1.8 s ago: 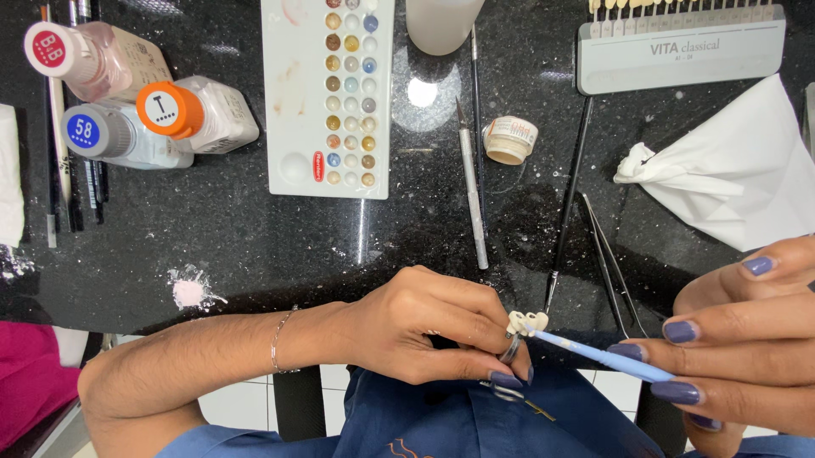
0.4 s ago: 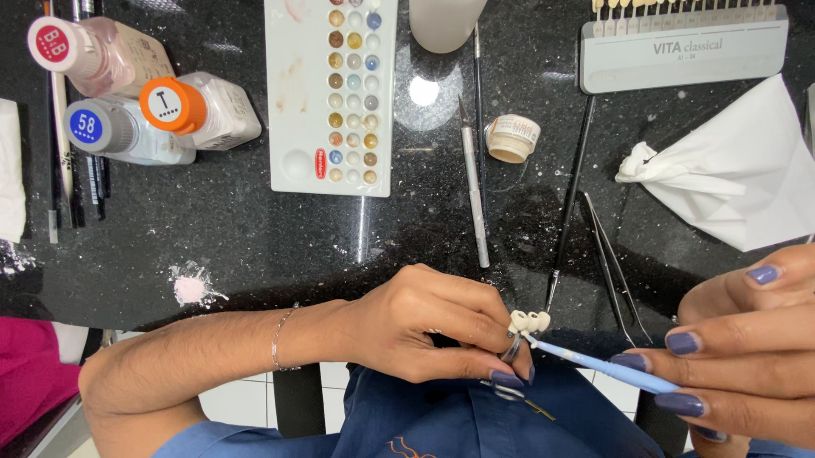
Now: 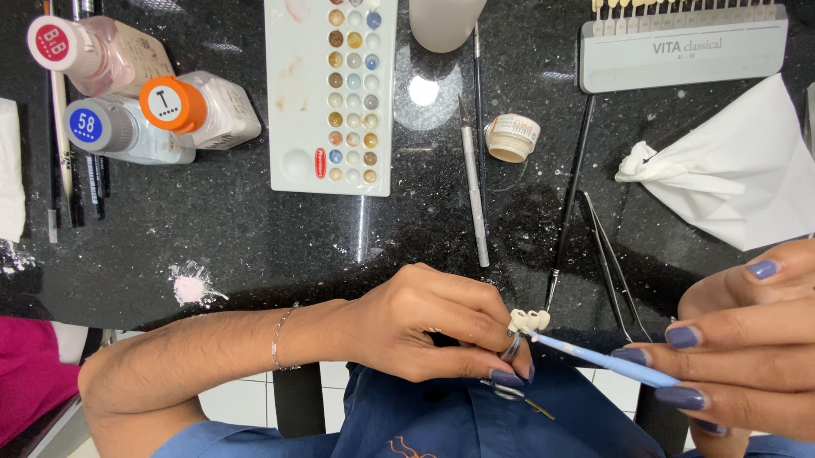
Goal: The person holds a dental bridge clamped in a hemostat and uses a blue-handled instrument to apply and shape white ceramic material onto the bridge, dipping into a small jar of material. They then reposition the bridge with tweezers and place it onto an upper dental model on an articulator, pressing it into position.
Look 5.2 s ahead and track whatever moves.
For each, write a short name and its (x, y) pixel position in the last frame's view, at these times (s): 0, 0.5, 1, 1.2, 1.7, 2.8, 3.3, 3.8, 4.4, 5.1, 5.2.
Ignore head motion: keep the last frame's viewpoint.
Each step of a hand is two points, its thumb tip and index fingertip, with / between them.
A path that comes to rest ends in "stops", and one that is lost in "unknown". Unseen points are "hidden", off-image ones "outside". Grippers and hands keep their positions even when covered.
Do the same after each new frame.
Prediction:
white dental bridge: (528, 321) (529, 321) (529, 322) (529, 322) (525, 330) (496, 292) (515, 323) (513, 365) (494, 243) (531, 272) (524, 268)
steel hemostat: (508, 363) (509, 363) (509, 362) (508, 363) (508, 361) (494, 342) (510, 351) (493, 347) (506, 318) (502, 335) (498, 330)
blue-handled dental instrument: (653, 377) (657, 374) (661, 378) (658, 379) (731, 368) (689, 319) (746, 341) (728, 348) (738, 270) (751, 230) (729, 255)
left hand: (498, 374)/(510, 365) (498, 375)/(510, 366) (498, 375)/(513, 364) (496, 374)/(508, 365) (498, 380)/(503, 365) (489, 352)/(507, 341) (488, 334)/(514, 325) (485, 344)/(519, 332) (496, 288)/(533, 286) (500, 309)/(534, 309) (501, 308)/(534, 306)
right hand: (685, 385)/(684, 376) (691, 389)/(690, 378) (695, 395)/(692, 383) (697, 397)/(694, 383) (732, 386)/(727, 380) (796, 334)/(732, 326) (756, 318)/(746, 312) outside/(778, 354) outside/(753, 278) (805, 296)/(772, 252) (800, 332)/(753, 292)

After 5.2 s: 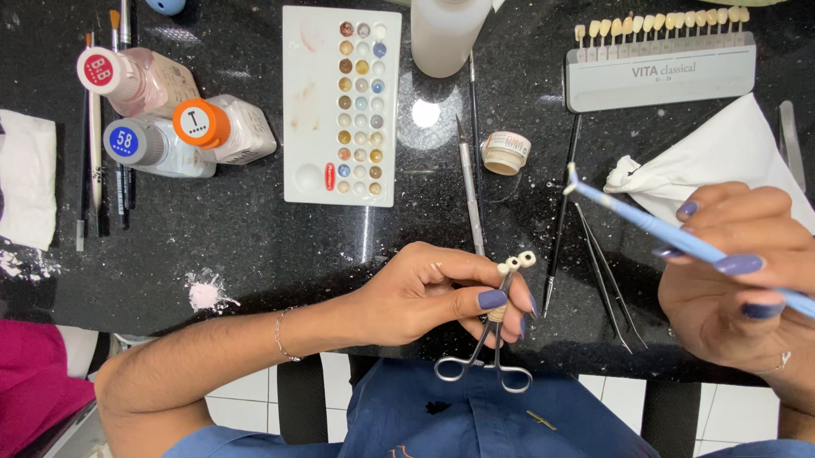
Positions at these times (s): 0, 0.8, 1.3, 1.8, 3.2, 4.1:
steel hemostat: (493, 319) (498, 333) (493, 333) (477, 338) (470, 345) (470, 344)
blue-handled dental instrument: (698, 248) (707, 312) (702, 321) (688, 293) (678, 289) (682, 291)
left hand: (495, 298)/(526, 297) (498, 306)/(525, 317) (497, 307)/(519, 322) (480, 303)/(500, 332) (483, 311)/(504, 336) (484, 312)/(502, 338)
right hand: (761, 313)/(721, 281) (758, 361)/(737, 325) (782, 351)/(747, 329) (766, 316)/(732, 291) (746, 305)/(716, 290) (751, 303)/(714, 289)

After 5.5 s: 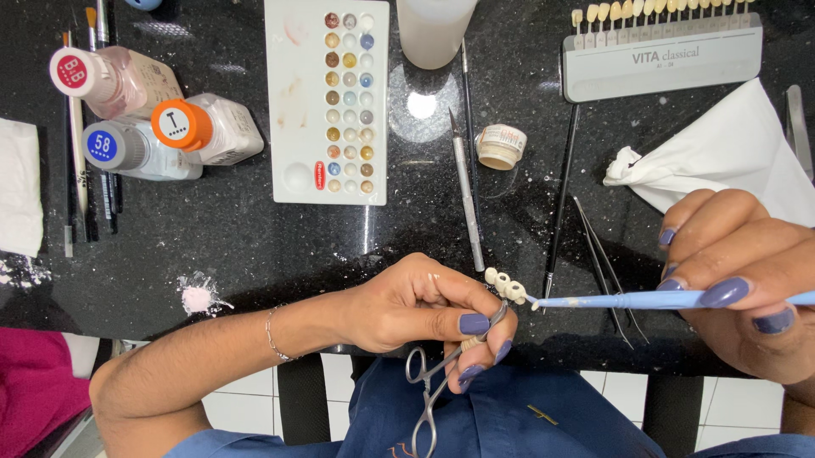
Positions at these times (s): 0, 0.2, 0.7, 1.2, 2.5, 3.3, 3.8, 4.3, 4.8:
white dental bridge: (506, 285) (506, 287) (507, 287) (508, 287) (492, 262) (522, 279) (517, 256) (501, 218) (521, 241)
steel hemostat: (458, 354) (458, 354) (459, 353) (460, 353) (473, 348) (506, 365) (506, 356) (491, 324) (461, 333)
blue-handled dental instrument: (681, 299) (679, 298) (692, 312) (688, 305) (601, 117) (587, 112) stops
steel curved-tip tweezers: (604, 272) (604, 272) (604, 272) (604, 272) (604, 272) (604, 272) (592, 270) (582, 238) (546, 259)
left hand: (474, 322)/(491, 351) (471, 323)/(488, 353) (474, 323)/(491, 353) (476, 322)/(493, 352) (479, 311)/(505, 320) (508, 329)/(535, 320) (516, 328)/(537, 289) (492, 294)/(515, 278) (486, 299)/(516, 292)
right hand: (758, 316)/(715, 300) (759, 316)/(716, 301) (773, 319)/(736, 311) (778, 323)/(739, 311) (652, 174)/(646, 151) (633, 318)/(684, 304) (643, 355)/(679, 346) (664, 287)/(623, 252) (653, 269)/(622, 275)

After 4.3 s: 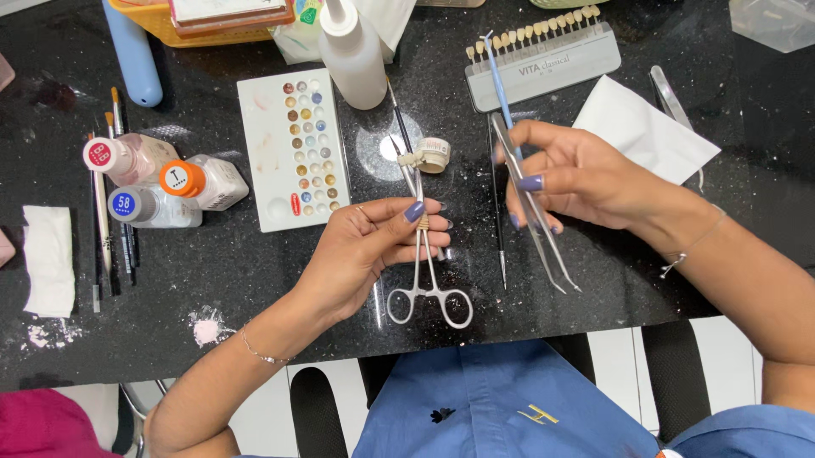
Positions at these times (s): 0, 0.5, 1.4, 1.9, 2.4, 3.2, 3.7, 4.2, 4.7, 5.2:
white dental bridge: (410, 159) (431, 176) (454, 176) (455, 190) (456, 195) (449, 204) (446, 208) (440, 206) (455, 213) (462, 211)
steel hemostat: (423, 240) (404, 255) (431, 244) (435, 245) stops
steel curved-tip tweezers: (531, 207) (507, 232) (454, 256) (462, 256) (457, 255) (452, 259) (459, 260) (457, 259) (458, 267) (461, 274)
left hand: (414, 212)/(437, 207) (413, 221)/(442, 220) (422, 241)/(442, 202) (429, 247)/(447, 201) (431, 247)/(449, 206) (430, 249)/(448, 215) (427, 252)/(446, 217) (427, 251)/(447, 216) (434, 249)/(454, 220) (433, 245)/(451, 211)
right hand: (526, 178)/(502, 167) (517, 169)/(505, 183) (483, 235)/(482, 221) (479, 217)/(476, 207) (482, 211)/(479, 200) (481, 215)/(477, 204) (477, 212)/(475, 202) (478, 213)/(476, 201) (479, 215)/(475, 204) (475, 218)/(473, 209)

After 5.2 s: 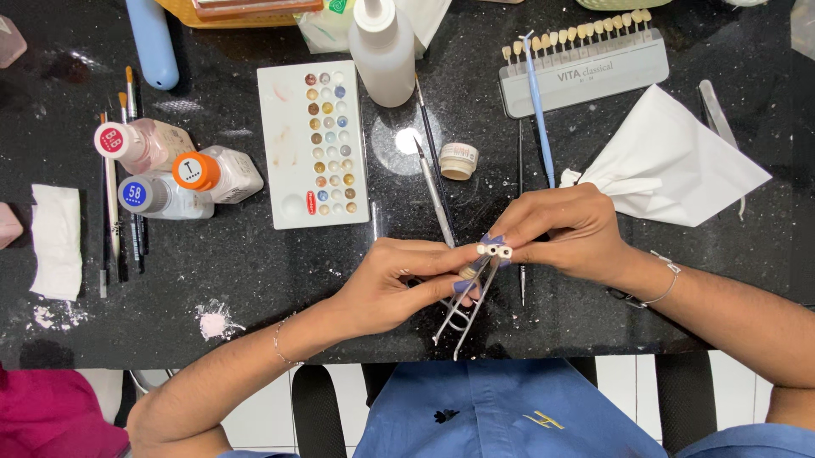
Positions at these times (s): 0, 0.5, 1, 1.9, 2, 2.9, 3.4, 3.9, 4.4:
steel hemostat: (465, 282) (463, 280) (462, 279) (463, 285) (464, 280) (465, 278) (458, 287) (454, 292) (452, 295)
left hand: (459, 284)/(481, 250) (457, 284)/(482, 251) (458, 285)/(484, 250) (456, 293)/(494, 256) (458, 287)/(496, 248) (462, 285)/(494, 247) (461, 298)/(492, 249) (459, 302)/(492, 258) (459, 301)/(500, 256)

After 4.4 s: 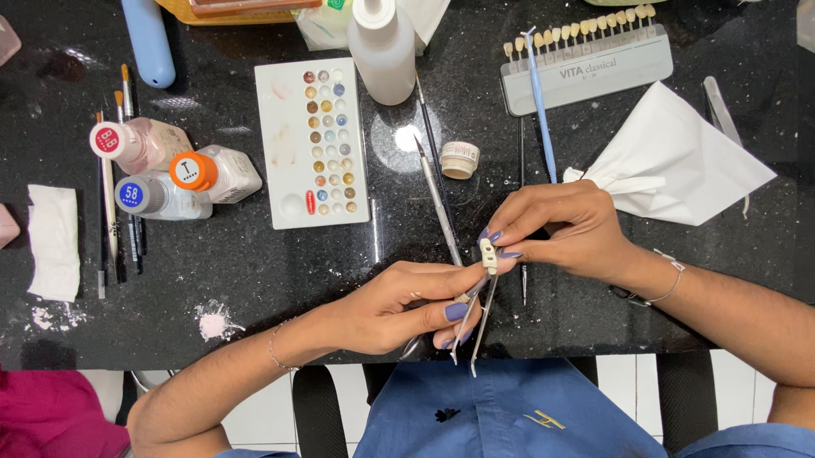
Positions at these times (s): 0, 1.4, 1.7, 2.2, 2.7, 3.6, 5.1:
white dental bridge: (488, 256) (502, 309) (511, 319) (522, 328) (518, 299) (508, 286) (504, 254)
steel hemostat: (455, 303) (459, 316) (477, 316) (483, 299) (476, 282) (470, 288) (472, 268)
steel curved-tip tweezers: (483, 298) (464, 344) (468, 347) (453, 334) (453, 324) (460, 331) (460, 311)
left hand: (461, 308)/(505, 263) (450, 311)/(487, 297) (455, 312)/(493, 300) (459, 295)/(479, 276) (450, 288)/(468, 262) (453, 304)/(480, 269) (452, 287)/(476, 247)
right hand: (506, 258)/(505, 245) (520, 283)/(520, 271) (518, 285)/(520, 271) (508, 284)/(511, 272) (504, 267)/(509, 254) (509, 264)/(513, 253) (508, 257)/(512, 242)

